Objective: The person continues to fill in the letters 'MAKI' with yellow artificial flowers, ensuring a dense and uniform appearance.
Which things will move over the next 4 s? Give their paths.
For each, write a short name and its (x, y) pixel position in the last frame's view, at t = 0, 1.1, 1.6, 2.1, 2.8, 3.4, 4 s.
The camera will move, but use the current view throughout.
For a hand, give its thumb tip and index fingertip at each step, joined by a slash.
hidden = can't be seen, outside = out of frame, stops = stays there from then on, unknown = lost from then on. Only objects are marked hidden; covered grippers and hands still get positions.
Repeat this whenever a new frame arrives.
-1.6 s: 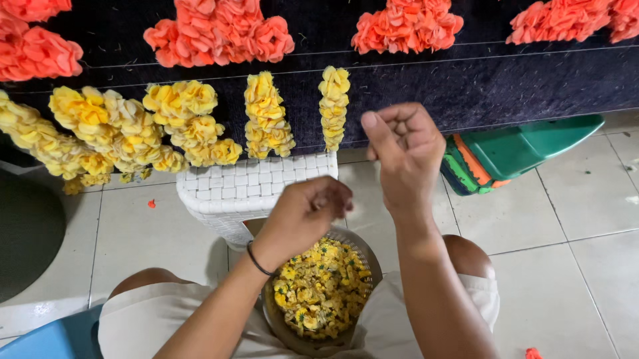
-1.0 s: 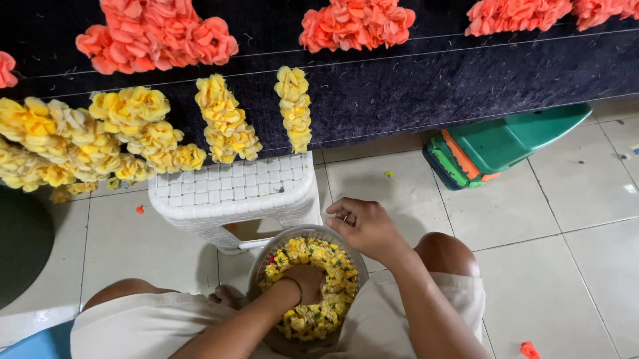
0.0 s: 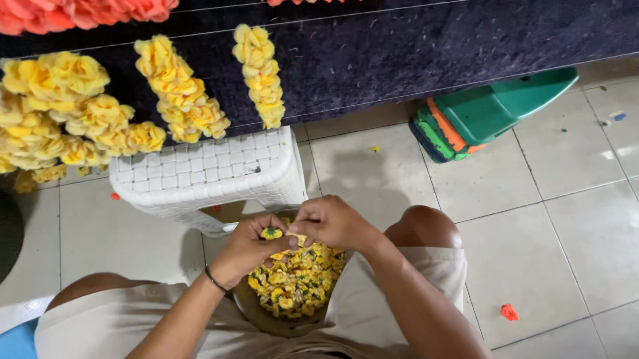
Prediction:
pale yellow artificial flower: (298, 238) (328, 139) (314, 114) (298, 109) (294, 114) stops
yellow artificial flower: hidden hidden (287, 180) (281, 165) (314, 110) (293, 101) (293, 101)
yellow artificial flower: hidden hidden (276, 198) (271, 191) (275, 145) (282, 137) (311, 93)
left hand: (299, 246)/(290, 240) (296, 212)/(305, 209) (283, 167)/(294, 174) (270, 152)/(286, 166) (280, 148)/(287, 129) (286, 149)/(283, 110) (286, 157)/(282, 97)
right hand: (292, 235)/(292, 236) (339, 137)/(336, 130) (326, 114)/(323, 111) (308, 108)/(314, 115) (331, 108)/(325, 108) (319, 101)/(324, 113) (321, 99)/(315, 97)

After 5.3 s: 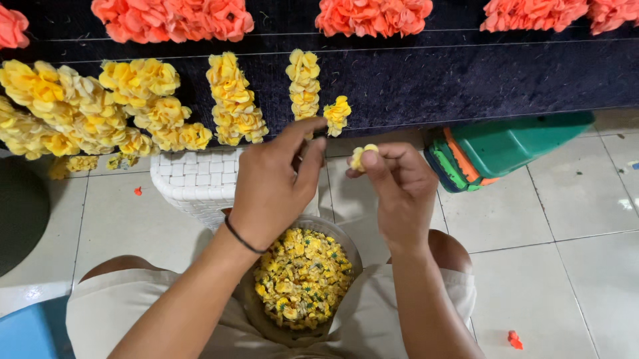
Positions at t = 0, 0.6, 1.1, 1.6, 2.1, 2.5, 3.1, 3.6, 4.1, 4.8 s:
pale yellow artificial flower: (362, 157) (378, 134) (344, 109) (335, 115) stops
bright yellow artificial flower: hidden (317, 158) (321, 137) (320, 142) (346, 100) (338, 99) stops
left hand: (319, 148)/(327, 130) (315, 166)/(321, 160) (323, 137)/(334, 128) (314, 153)/(323, 129) (335, 160)/(319, 104) (335, 158)/(321, 104) (331, 208)/(348, 185) (294, 311)/(313, 275) (307, 223)/(313, 249) (313, 248)/(320, 244)
right hand: (369, 160)/(366, 159) (383, 143)/(377, 130) (351, 114)/(348, 113) (325, 147)/(336, 131) (356, 105)/(351, 106) (349, 102)/(351, 113) (344, 103)/(347, 116) (336, 183)/(338, 189) (311, 255)/(316, 247) (327, 222)/(318, 214)

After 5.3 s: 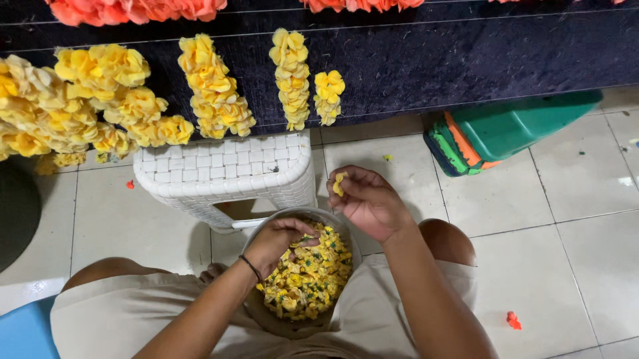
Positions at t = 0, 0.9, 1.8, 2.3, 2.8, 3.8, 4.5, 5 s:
pale yellow artificial flower: (339, 183) (343, 69) (352, 78) (326, 54) (326, 58) (326, 58) hidden hidden
pale yellow artificial flower: hidden (307, 127) (296, 137) (303, 122) (282, 135) (339, 62) (322, 48) (333, 50)
yellow artificial flower: hidden hidden hidden hidden (295, 153) hidden (288, 113) (338, 90)
left hand: (305, 239)/(315, 239) (310, 137)/(316, 82) (301, 147)/(303, 78) (309, 131)/(307, 57) (291, 140)/(268, 65) (323, 137)/(322, 77) (285, 132)/(300, 58) (304, 150)/(299, 60)
right hand: (345, 189)/(335, 184) (349, 76)/(345, 77) (365, 81)/(359, 80) (335, 53)/(338, 57) (319, 137)/(313, 130) (358, 63)/(350, 63) (332, 45)/(334, 56) (352, 93)/(344, 87)

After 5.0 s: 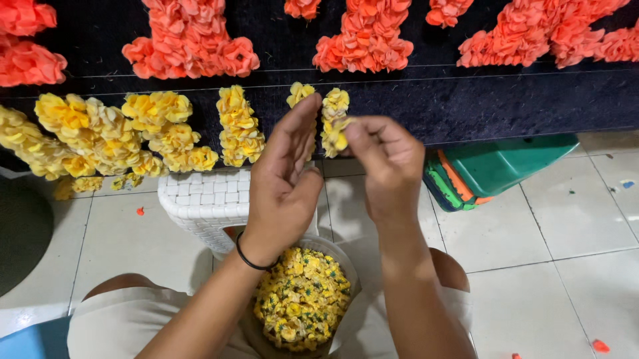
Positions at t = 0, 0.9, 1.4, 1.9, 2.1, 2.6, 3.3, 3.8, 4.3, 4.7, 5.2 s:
yellow artificial flower: (340, 131) (338, 96) stops
yellow artificial flower: hidden hidden hidden hidden hidden (311, 270) (316, 229) (311, 189) (303, 133) stops
bright yellow artificial flower: hidden hidden hidden hidden hidden hidden hidden (300, 259) (299, 240) (318, 142) (323, 130)
pale yellow artificial flower: hidden hidden hidden hidden hidden hidden hidden hidden (285, 227) (294, 236) (315, 252)
left hand: (312, 178)/(310, 108) (319, 191)/(328, 136) (311, 315)/(310, 290) (301, 299)/(306, 295) (316, 287)/(315, 286) (310, 281)/(305, 271) (303, 279)/(304, 268) (312, 281)/(311, 269) (301, 241)/(300, 235) (314, 250)/(310, 247) (319, 261)/(323, 267)
right hand: (352, 134)/(346, 128) (356, 101)/(361, 112) (343, 178)/(349, 190) (313, 272)/(314, 261) (322, 270)/(324, 282) (311, 269)/(310, 275) (325, 228)/(319, 229) (304, 141)/(303, 145) (293, 251)/(293, 233) (321, 151)/(321, 148) (342, 177)/(360, 194)

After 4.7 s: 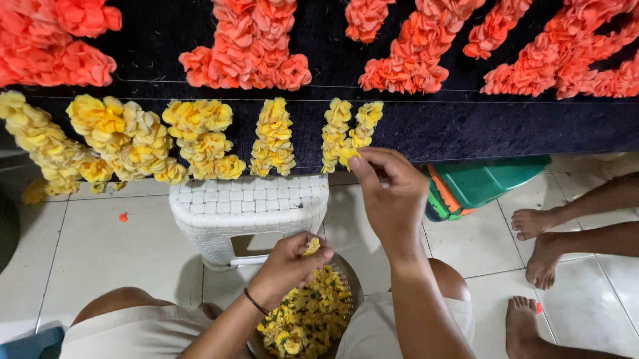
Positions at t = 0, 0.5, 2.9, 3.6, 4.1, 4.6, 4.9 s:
round basket of yellow flowers: (305, 311) (305, 311) (305, 311) (352, 255) (343, 257) (329, 256) (345, 285)
pale yellow artificial flower: (312, 245) (330, 261) hidden hidden hidden hidden hidden
left hand: (332, 259)/(327, 257) (334, 270)/(338, 276) unknown
right hand: (357, 164)/(356, 160) (367, 189)/(386, 206) unknown

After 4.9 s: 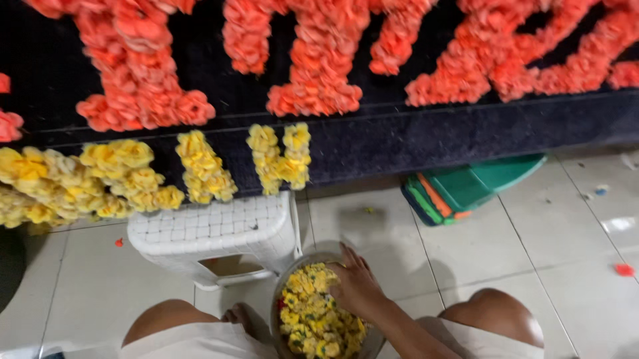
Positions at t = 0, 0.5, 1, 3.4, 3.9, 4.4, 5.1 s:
round basket of yellow flowers: (321, 309) (327, 321) (327, 322) (356, 287) stops
yellow artificial flower: hidden hidden hidden (353, 277) (339, 275) (344, 264) (355, 204)
left hand: (128, 306)/(134, 298) (233, 303)/(235, 278) (324, 343)/(321, 333) unknown
right hand: (328, 296)/(325, 273) (339, 313)/(338, 291) (344, 319)/(343, 313) (349, 278)/(349, 280) (341, 279)/(342, 279) (344, 271)/(344, 273) (361, 211)/(364, 199)

